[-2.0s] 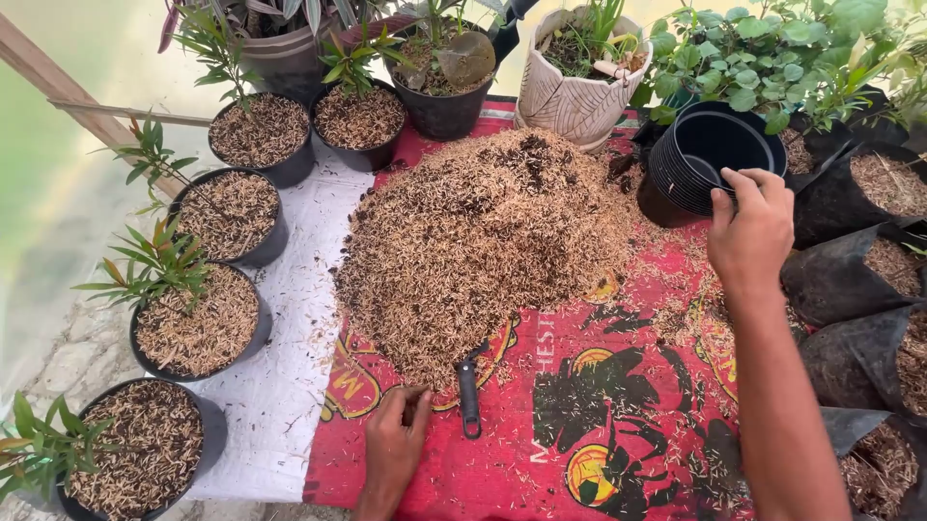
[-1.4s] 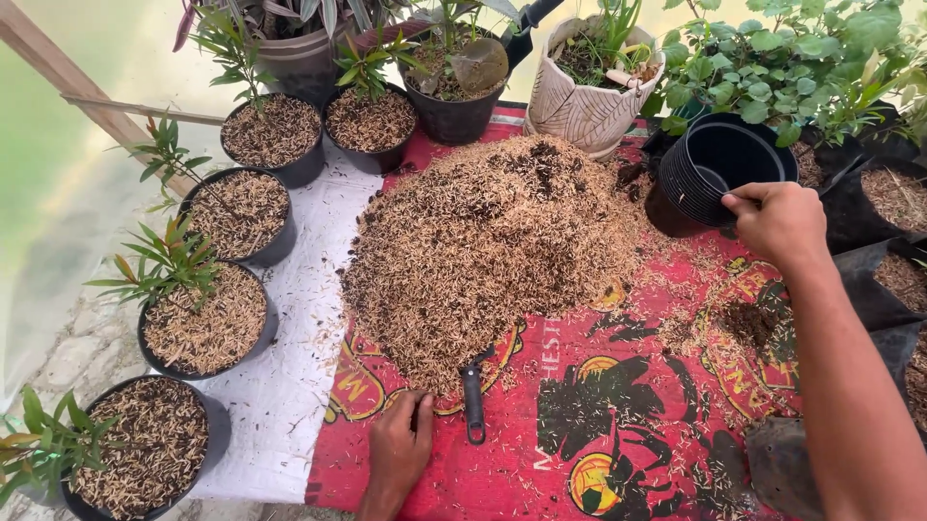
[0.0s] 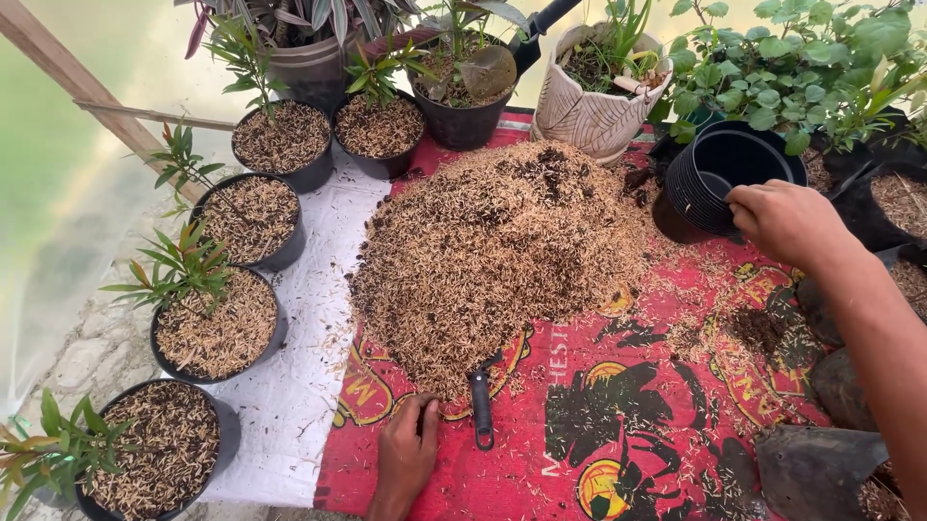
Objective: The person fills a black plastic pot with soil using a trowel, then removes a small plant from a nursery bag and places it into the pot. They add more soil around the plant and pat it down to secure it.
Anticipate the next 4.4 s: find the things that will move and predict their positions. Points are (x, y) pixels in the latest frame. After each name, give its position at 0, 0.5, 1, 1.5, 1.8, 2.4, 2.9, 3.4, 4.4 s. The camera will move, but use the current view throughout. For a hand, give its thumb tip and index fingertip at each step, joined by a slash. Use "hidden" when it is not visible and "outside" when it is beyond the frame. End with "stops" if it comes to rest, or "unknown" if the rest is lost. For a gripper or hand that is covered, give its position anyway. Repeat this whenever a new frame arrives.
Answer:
black plastic pot: (740, 169) (760, 162) (777, 180) (608, 349) (591, 336) (574, 321) stops
black garden trowel: (478, 379) (478, 379) (478, 379) (478, 379) (478, 379) (478, 379) (477, 384) (454, 380) (451, 369)
left hand: (434, 407)/(436, 400) (436, 409)/(438, 401) (431, 410)/(429, 436) (445, 422)/(435, 436) (432, 413)/(439, 400) (436, 416)/(438, 400) (489, 407)/(486, 413) (457, 394)/(445, 404) (453, 389)/(430, 398)
right hand: (733, 210)/(731, 204) (769, 193)/(781, 204) (872, 222)/(872, 210) (647, 405)/(648, 397) (622, 394)/(607, 381) (591, 404)/(608, 375) (578, 441)/(569, 455) (583, 438)/(570, 448) (566, 455)/(562, 465)

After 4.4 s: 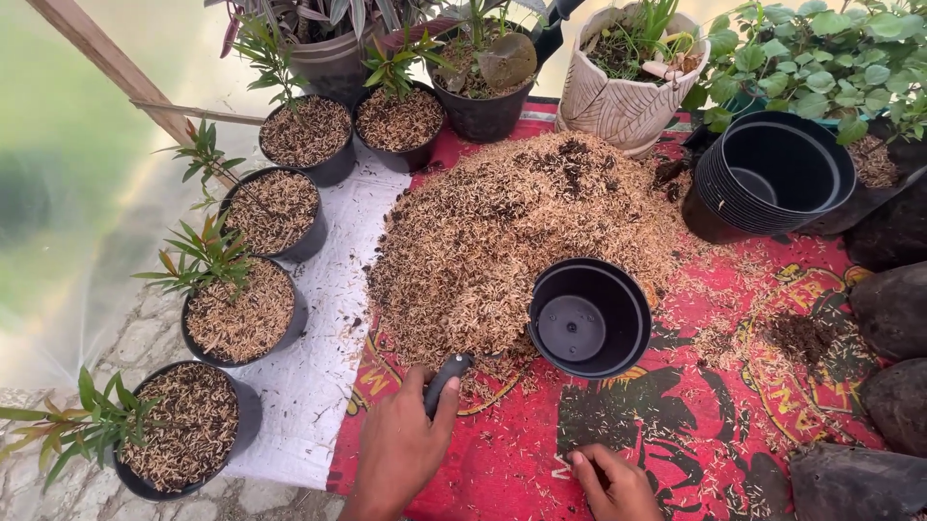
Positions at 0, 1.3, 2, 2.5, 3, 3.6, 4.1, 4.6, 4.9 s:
black garden trowel: (458, 363) (537, 333) (410, 391) (360, 460) (439, 361) (441, 370) (465, 355) (530, 331) (532, 327)
left hand: (455, 384)/(433, 391) (528, 367)/(508, 360) (387, 430)/(369, 443) (342, 486)/(316, 517) (431, 370)/(418, 388) (434, 379)/(420, 404) (452, 369)/(434, 393) (528, 354)/(496, 355) (517, 363)/(496, 356)
right hand: (576, 457)/(572, 467) (588, 471)/(581, 472) (600, 453)/(593, 466) (586, 453)/(581, 470) (591, 465)/(585, 473) (587, 467)/(581, 474) stops

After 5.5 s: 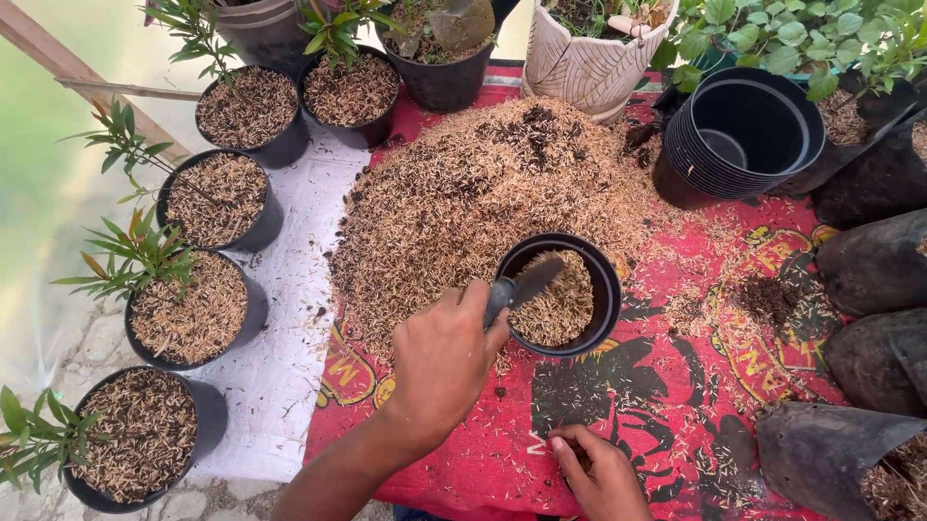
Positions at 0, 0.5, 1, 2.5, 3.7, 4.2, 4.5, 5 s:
black garden trowel: (513, 289) (528, 303) (549, 291) (448, 302) (396, 342) (397, 339) (395, 343) (483, 309)
left hand: (509, 314)/(480, 309) (520, 326)/(497, 301) (544, 314)/(521, 295) (408, 340)/(385, 339) (373, 357)/(374, 371) (375, 361)/(370, 375) (369, 365)/(367, 383) (465, 328)/(437, 337)

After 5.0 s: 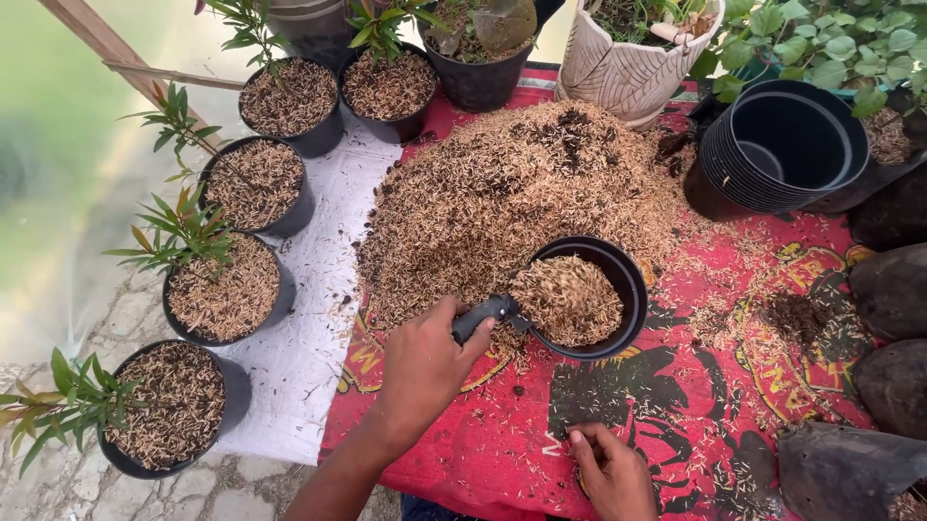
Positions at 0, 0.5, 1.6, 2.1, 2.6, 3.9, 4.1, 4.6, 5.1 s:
black garden trowel: (508, 305) (540, 311) (527, 316) (559, 289) (564, 304) (533, 286) (425, 320) (318, 409) (413, 324)
left hand: (490, 323)/(462, 330) (516, 340)/(500, 325) (510, 341)/(496, 337) (548, 318)/(532, 307) (546, 327)/(538, 313) (519, 306)/(489, 292) (374, 364)/(361, 363) (296, 429)/(293, 460) (395, 341)/(387, 348)
right hand: (576, 435)/(570, 443) (641, 373)/(644, 342) (565, 355)/(605, 293) (565, 354)/(603, 296) (569, 351)/(605, 299) (574, 350)/(602, 307) (572, 350)/(597, 308) (565, 354)/(589, 307) (565, 353)/(587, 310)

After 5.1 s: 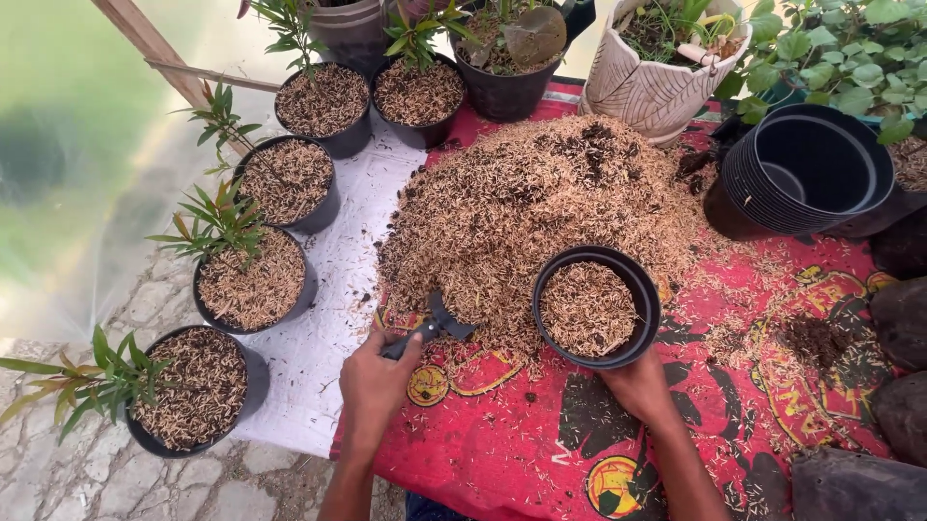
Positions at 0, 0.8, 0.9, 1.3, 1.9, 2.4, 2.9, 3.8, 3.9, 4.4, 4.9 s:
black garden trowel: (435, 324) (517, 306) (523, 306) (525, 309) (567, 322) (542, 312) (544, 320) (571, 288) (574, 284) (588, 266) (587, 315)
left hand: (417, 339)/(408, 346) (499, 320)/(471, 321) (508, 319)/(477, 321) (507, 329)/(483, 321) (551, 336)/(525, 336) (543, 329)/(506, 323) (537, 342)/(511, 319) (574, 300)/(583, 301) (569, 293)/(577, 295) (581, 279)/(584, 275) (566, 323)/(572, 301)

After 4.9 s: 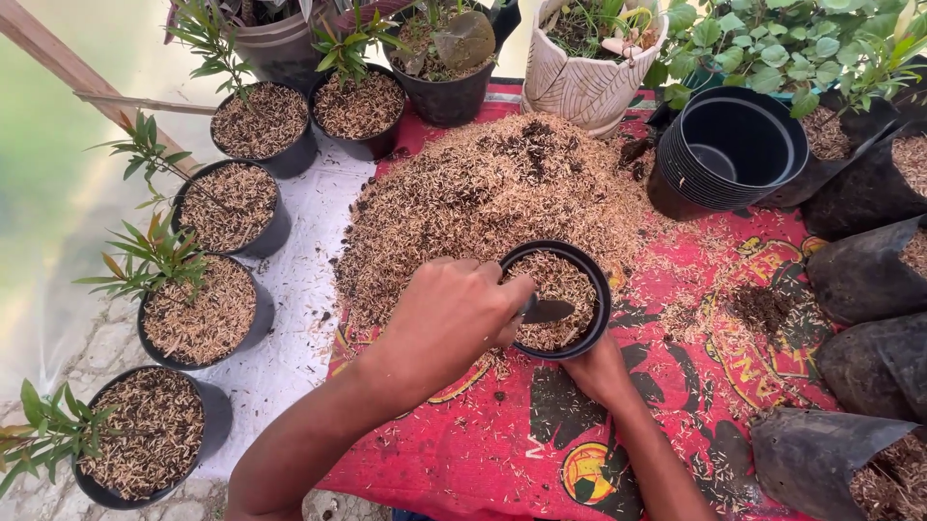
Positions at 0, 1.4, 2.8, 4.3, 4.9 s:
black garden trowel: (530, 308) (530, 272) (410, 300) (426, 339) (426, 339)
left hand: (512, 318)/(515, 297) (515, 288)/(512, 260) (369, 347)/(353, 357) (353, 404)/(370, 424) (383, 423)/(386, 452)

